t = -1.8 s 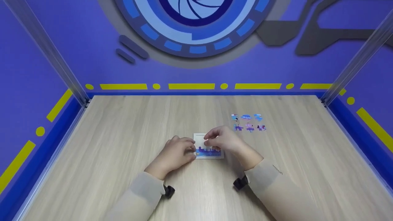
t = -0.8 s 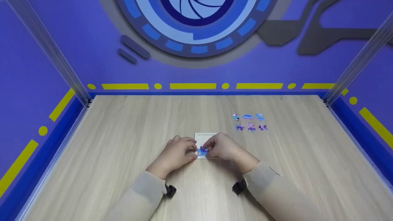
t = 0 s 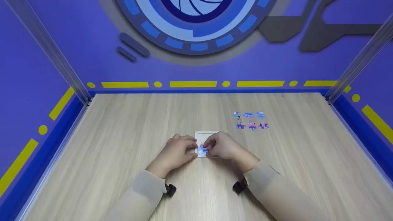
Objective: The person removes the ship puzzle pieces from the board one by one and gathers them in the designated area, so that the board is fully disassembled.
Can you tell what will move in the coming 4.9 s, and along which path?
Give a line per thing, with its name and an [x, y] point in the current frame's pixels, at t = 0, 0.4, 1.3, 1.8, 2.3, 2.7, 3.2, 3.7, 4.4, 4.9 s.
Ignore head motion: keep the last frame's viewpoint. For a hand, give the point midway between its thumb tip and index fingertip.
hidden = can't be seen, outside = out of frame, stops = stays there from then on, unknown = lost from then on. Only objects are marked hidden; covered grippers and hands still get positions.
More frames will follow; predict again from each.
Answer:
blue and purple ship-end puzzle piece: [202, 150] [202, 150] [202, 150] [202, 150] [202, 150] [202, 149] [206, 146] [229, 131] [240, 137] [243, 136]
right hand: [208, 154] [208, 154] [208, 154] [208, 152] [208, 151] [208, 151] [212, 148] [233, 134] [245, 138] [246, 136]

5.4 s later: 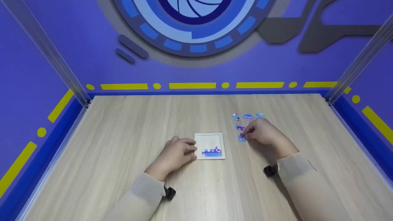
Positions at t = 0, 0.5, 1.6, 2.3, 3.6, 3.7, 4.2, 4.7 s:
wide blue ship-hull puzzle piece: [209, 153] [209, 153] [209, 153] [209, 153] [209, 153] [208, 153] [208, 152] [212, 145]
right hand: [246, 138] [235, 136] [213, 154] [215, 155] [215, 155] [216, 155] [216, 155] [220, 147]

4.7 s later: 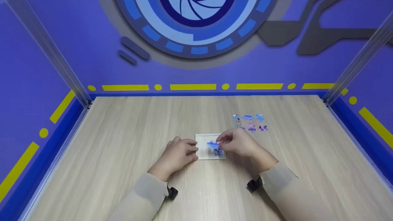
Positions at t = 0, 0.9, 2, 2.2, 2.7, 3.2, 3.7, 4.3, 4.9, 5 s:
wide blue ship-hull puzzle piece: [214, 145] [249, 128] [254, 139] stops
right hand: [221, 147] [255, 132] [262, 140] [262, 140] [263, 140] [256, 135] [238, 137] [224, 151] [223, 154] [223, 155]

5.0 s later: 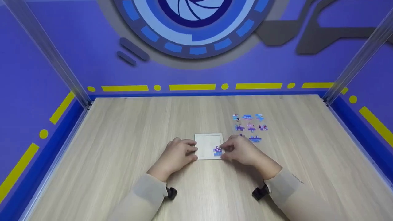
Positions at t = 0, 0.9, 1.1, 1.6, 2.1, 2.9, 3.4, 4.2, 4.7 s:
blue puzzle piece with pink lifebuoy: [217, 151] [217, 152] [217, 152] [216, 151] [230, 134] [263, 127] [268, 130] [268, 137] [268, 138]
right hand: [222, 155] [222, 156] [222, 156] [222, 153] [235, 137] [267, 128] [271, 132] [270, 136] [271, 137]

